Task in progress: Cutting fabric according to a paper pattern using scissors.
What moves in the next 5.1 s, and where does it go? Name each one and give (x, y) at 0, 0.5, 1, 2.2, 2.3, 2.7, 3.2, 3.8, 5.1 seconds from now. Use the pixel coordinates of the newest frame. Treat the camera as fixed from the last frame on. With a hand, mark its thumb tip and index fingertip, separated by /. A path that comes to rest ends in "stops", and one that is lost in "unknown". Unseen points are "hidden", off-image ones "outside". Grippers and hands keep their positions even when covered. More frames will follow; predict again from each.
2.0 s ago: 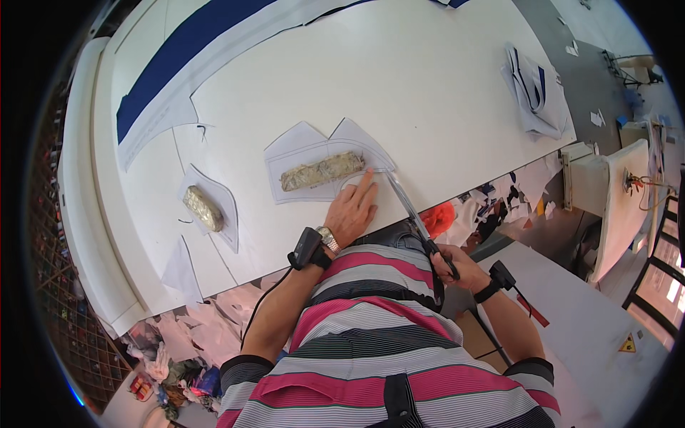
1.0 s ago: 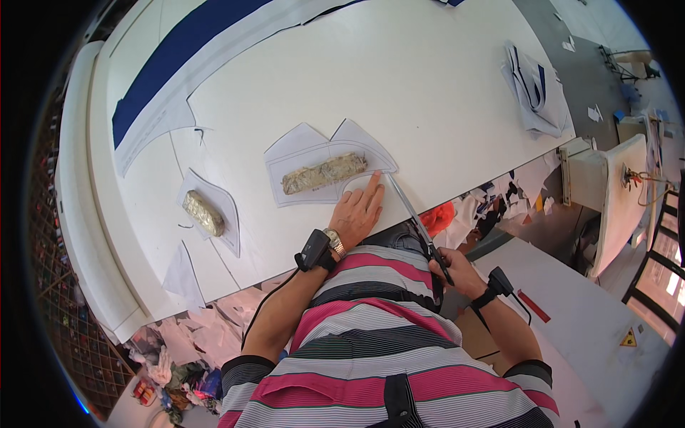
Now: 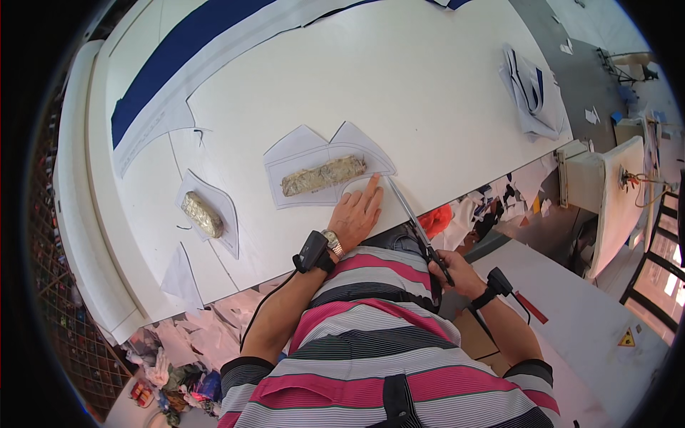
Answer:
large black-handled tailor's scissors: (422, 233) (421, 233) (420, 232) (437, 226) (437, 225) (435, 224) (437, 222) (433, 221) (433, 217)
right hand: (430, 264)/(429, 268) (429, 263)/(428, 266) (427, 263)/(430, 267) (454, 252)/(453, 264) (455, 250)/(452, 262) (449, 249)/(450, 257) (454, 248)/(452, 257) (450, 243)/(447, 254) (444, 245)/(444, 249)

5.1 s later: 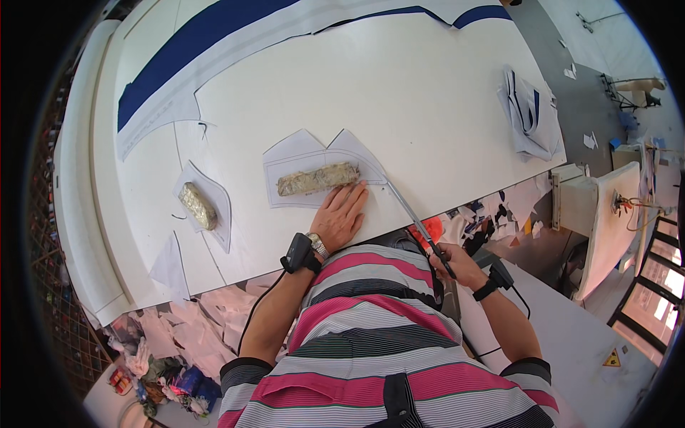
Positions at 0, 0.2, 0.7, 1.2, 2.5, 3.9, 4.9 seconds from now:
large black-handled tailor's scissors: (422, 229) (422, 229) (423, 227) (423, 223) (420, 206) (415, 183) (412, 164)
left hand: (361, 216)/(365, 191) (361, 215)/(365, 191) (361, 215)/(366, 191) (361, 215)/(366, 190) (363, 216)/(367, 191) (323, 223)/(319, 202) (321, 225)/(320, 202)
right hand: (430, 256)/(430, 261) (429, 256)/(431, 261) (429, 253)/(433, 258) (430, 249)/(435, 254) (430, 231)/(439, 235) (432, 203)/(444, 208) (435, 182)/(447, 183)

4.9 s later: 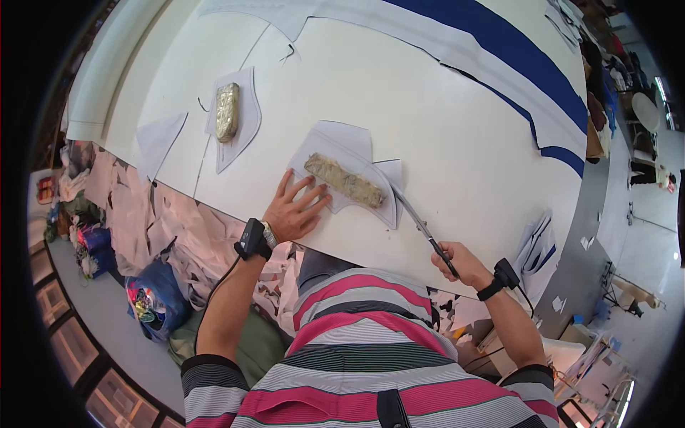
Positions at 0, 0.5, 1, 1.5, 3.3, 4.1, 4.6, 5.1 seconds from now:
large black-handled tailor's scissors: (423, 228) (424, 221) (426, 214) (424, 206) (399, 185) (387, 174) (377, 169) (386, 168)
right hand: (430, 256)/(437, 263) (433, 248)/(442, 253) (435, 240)/(446, 245) (436, 233)/(447, 236) (417, 212)/(430, 217) (403, 201)/(415, 205) (392, 193)/(408, 199) (401, 197)/(413, 200)

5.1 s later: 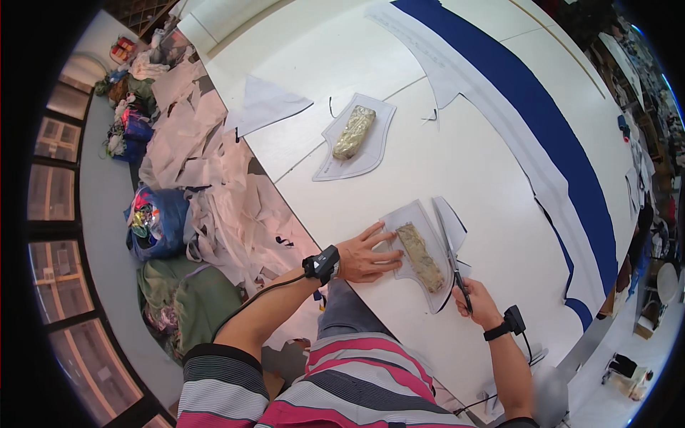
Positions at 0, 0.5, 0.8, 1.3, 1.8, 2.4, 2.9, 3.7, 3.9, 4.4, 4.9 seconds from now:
large black-handled tailor's scissors: (452, 260) (472, 327) (468, 338) (465, 329) (473, 320) (472, 322) (480, 315) stops
curved paper pattern piece on fabric: (420, 253) (420, 253) (422, 248) (438, 257) (433, 248) (432, 246) stops
long tape-wrapped pattern weight: (420, 258) (420, 258) (425, 251) (440, 259) (433, 247) (432, 245) stops
paper and blue fabric offcut: (455, 229) (489, 303) (485, 312) (482, 304) stops
left hand: (381, 273)/(402, 265) (382, 268)/(402, 261) (385, 242)/(406, 240) (417, 264)/(434, 254) (425, 280)/(435, 271) stops
right hand: (450, 290)/(457, 296) (460, 343)/(458, 352) (454, 359)/(453, 367) (463, 344)/(462, 355) (474, 339)/(478, 347) (480, 336)/(485, 347) stops

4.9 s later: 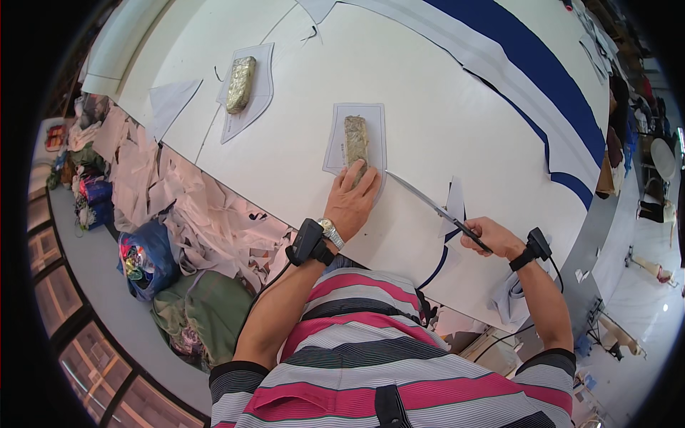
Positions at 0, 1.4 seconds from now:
large black-handled tailor's scissors: (445, 215) (499, 202)
left hand: (369, 194)/(377, 176) (323, 168)/(331, 149)
right hand: (458, 240)/(472, 243) (432, 231)/(456, 212)

